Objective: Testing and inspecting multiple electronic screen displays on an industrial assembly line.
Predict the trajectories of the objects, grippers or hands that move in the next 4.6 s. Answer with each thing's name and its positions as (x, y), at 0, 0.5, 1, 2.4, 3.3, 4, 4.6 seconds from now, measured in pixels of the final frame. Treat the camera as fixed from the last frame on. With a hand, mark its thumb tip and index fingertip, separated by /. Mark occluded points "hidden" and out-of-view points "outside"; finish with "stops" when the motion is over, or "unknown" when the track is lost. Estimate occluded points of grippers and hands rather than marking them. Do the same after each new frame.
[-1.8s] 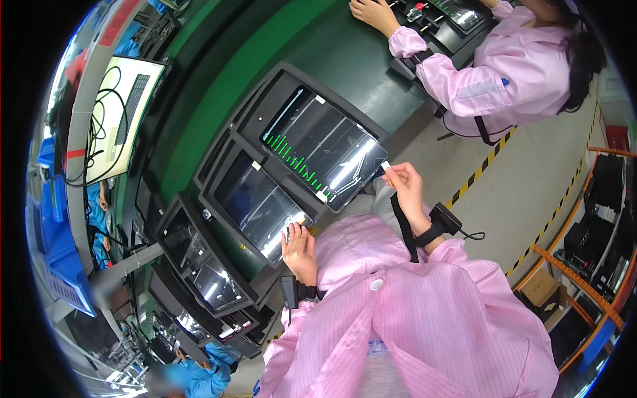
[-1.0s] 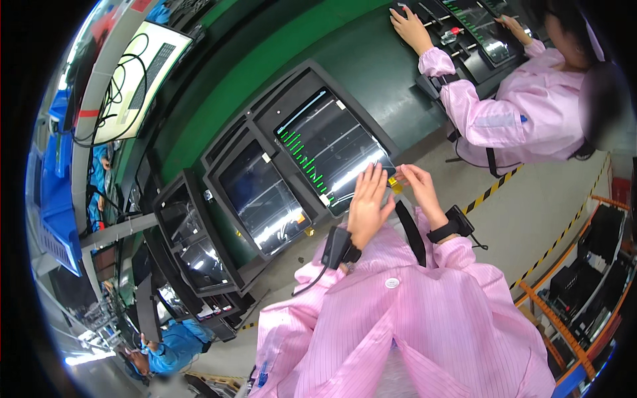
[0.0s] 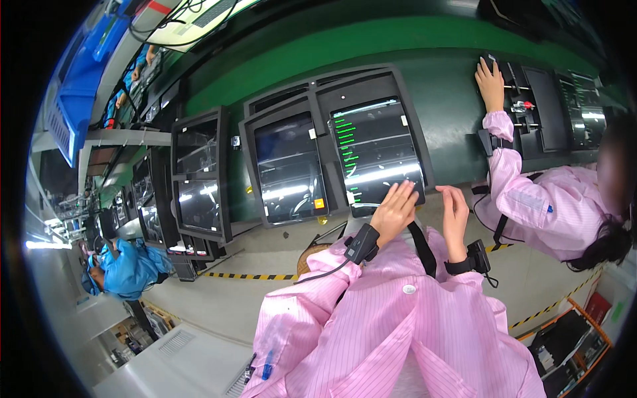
left hand: (413, 212)/(416, 194) (289, 219)/(282, 205) (282, 209)/(277, 196) (261, 197)/(259, 186) (271, 133)/(272, 123) (278, 170)/(280, 167) (300, 219)/(304, 209)
right hand: (444, 192)/(438, 188) (375, 204)/(371, 193) (404, 198)/(398, 188) (442, 150)/(441, 148) (402, 150)/(400, 143) (422, 166)/(424, 149) (425, 200)/(427, 166)

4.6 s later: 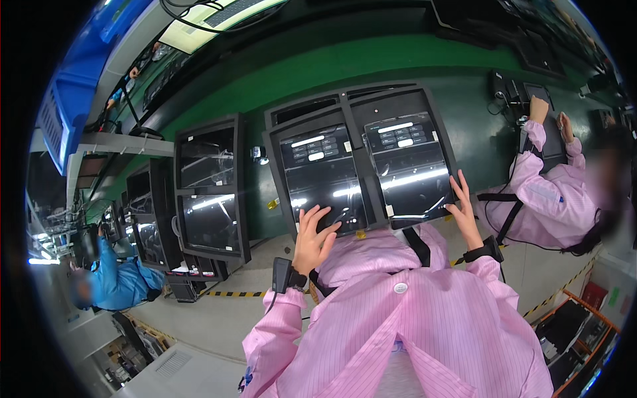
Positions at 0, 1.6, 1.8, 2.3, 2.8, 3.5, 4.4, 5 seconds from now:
black tablet: (409, 168) (409, 170) (409, 170) (409, 170) (409, 170) (409, 170) (409, 170) (422, 162)
small yellow test card: hidden hidden hidden hidden hidden hidden (404, 254) (485, 153)
left hand: (333, 236)/(337, 226) (316, 196)/(319, 185) (321, 196)/(322, 184) (338, 195)/(340, 183) (397, 202)/(400, 181) (360, 190)/(358, 166) (335, 194)/(327, 172) (270, 207)/(284, 216)
right hand: (449, 209)/(450, 177) (435, 182)/(433, 177) (448, 186)/(445, 181) (447, 187)/(445, 179) (450, 219)/(443, 220) (374, 236)/(365, 241) (410, 251)/(403, 257) (491, 152)/(484, 158)

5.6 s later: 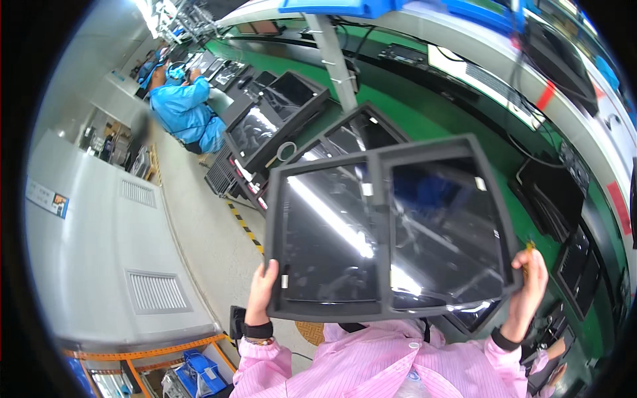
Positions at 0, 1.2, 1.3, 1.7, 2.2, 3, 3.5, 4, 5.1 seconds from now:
black foam tray: (383, 231) (352, 166) stops
black tablet: (443, 231) (373, 149) stops
black tablet: (329, 233) (323, 188) stops
black foam tray: (577, 271) (577, 271) (577, 271) (577, 271) (577, 271) (558, 260) (561, 261) (521, 278) (455, 271)
black tablet with green test list: (586, 280) (586, 280) (586, 280) (586, 280) (586, 280) (563, 272) (570, 279) (539, 296) (483, 299)
black tablet with green test list: (571, 255) (571, 255) (571, 255) (571, 255) (571, 255) (543, 242) (546, 244) (499, 254) (437, 253)
small yellow test card: (530, 248) (359, 187) (422, 238) (473, 314) (514, 335) hidden hidden (551, 348) (465, 369)
small yellow test card: hidden (336, 142) (412, 204) (487, 310) (530, 334) hidden hidden hidden (475, 370)
left hand: (274, 260)/(285, 262) (304, 147)/(308, 138) (338, 154)/(344, 142) (396, 206)/(410, 198) (432, 199)/(442, 194) (533, 219)/(515, 225) (536, 227)/(515, 227) (459, 251)/(453, 259) (438, 299)/(439, 287)
right hand: (534, 254)/(520, 262) (352, 195)/(345, 198) (412, 244)/(403, 244) (468, 320)/(462, 315) (510, 339)/(505, 334) (576, 298)/(570, 299) (583, 303)/(576, 305) (553, 349)/(543, 351) (460, 372)/(459, 364)

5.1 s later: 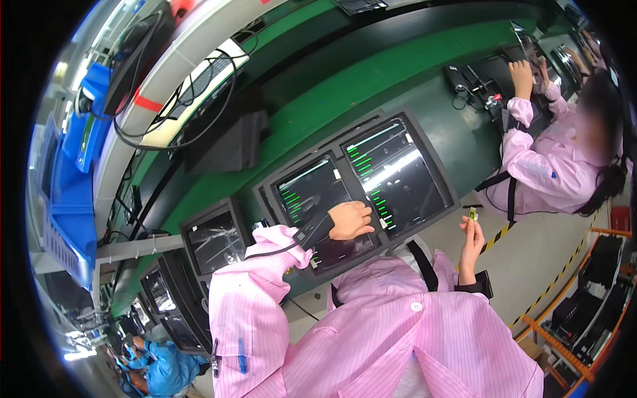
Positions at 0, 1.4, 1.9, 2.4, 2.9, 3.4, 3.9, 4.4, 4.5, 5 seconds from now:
black tablet with green test list: (395, 177) (392, 176) (397, 192) (410, 194) (410, 194) (410, 194) (400, 193) stops
small yellow test card: (472, 214) (472, 189) (466, 226) (460, 226) (460, 221) stops
small yellow test card: (472, 214) (464, 189) (463, 224) (456, 222) (454, 214) (452, 207) (466, 217) (398, 257) (383, 261) (372, 261)
left hand: (372, 233)/(361, 225) (361, 193)/(367, 188) (368, 214)/(370, 208) (384, 238)/(382, 226) (433, 237)/(430, 224) (443, 229)/(443, 216) (446, 224)/(442, 214) (401, 253)/(403, 236) (368, 261)/(373, 245) (328, 271)/(335, 258)
right hand: (472, 222)/(464, 219) (468, 190)/(460, 198) (461, 229)/(452, 232) (452, 229)/(443, 230) (447, 222)/(439, 226) (449, 215)/(443, 215) (469, 217)/(463, 213) (403, 260)/(398, 263) (388, 265)/(383, 267) (374, 265)/(368, 266)

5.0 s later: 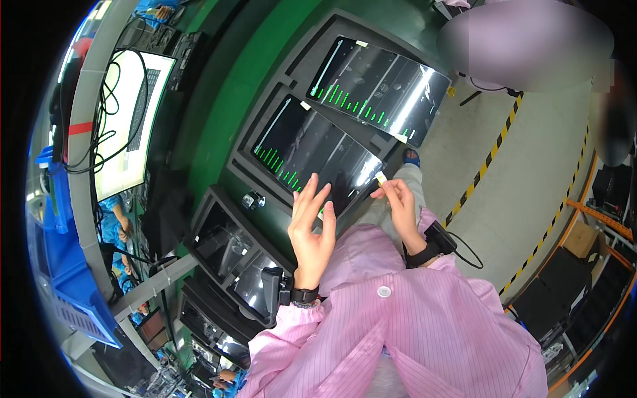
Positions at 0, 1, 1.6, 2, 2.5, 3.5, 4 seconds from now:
small yellow test card: (451, 92) (451, 92) (451, 92) (451, 92) (444, 103) hidden hidden
left hand: (328, 204)/(328, 185) (382, 180)/(372, 159) (374, 185)/(371, 165) (383, 175)/(373, 152) (320, 65)/(314, 62) (318, 60)/(312, 71) (319, 57)/(315, 72)
right hand: (386, 183)/(381, 188) (391, 168)/(384, 171) (447, 110)/(441, 110) (462, 81)/(457, 70) (444, 99)/(438, 97) (438, 104)/(435, 88) (439, 106)/(436, 88)

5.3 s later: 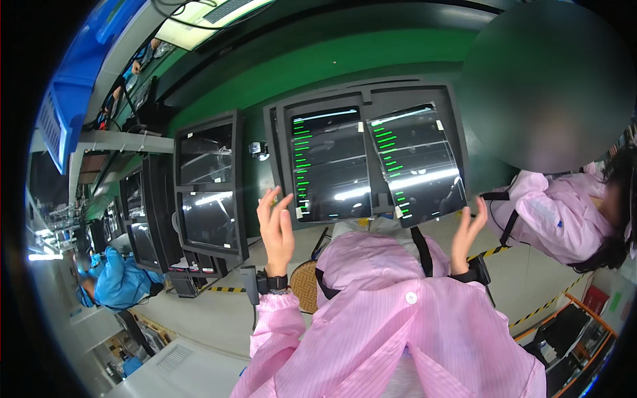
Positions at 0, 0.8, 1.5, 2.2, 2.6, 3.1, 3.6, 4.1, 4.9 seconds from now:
small yellow test card: hidden (365, 223) (365, 223) (365, 223) (365, 223) (365, 223) (362, 225) (266, 213) (257, 190)
left hand: (285, 211)/(291, 196) (297, 216)/(300, 198) (299, 190)/(302, 175) (299, 125)/(299, 115) (306, 125)/(307, 114) (305, 221)/(303, 205) (334, 224)/(322, 194) (280, 212)/(270, 200) (316, 242)/(317, 235)
right hand: (466, 210)/(474, 201) (446, 219)/(425, 223) (458, 154)/(458, 146) (426, 156)/(423, 148) (426, 125)/(421, 114) (394, 237)/(392, 239) (369, 224)/(364, 230) (274, 223)/(282, 222) (390, 225)/(383, 232)

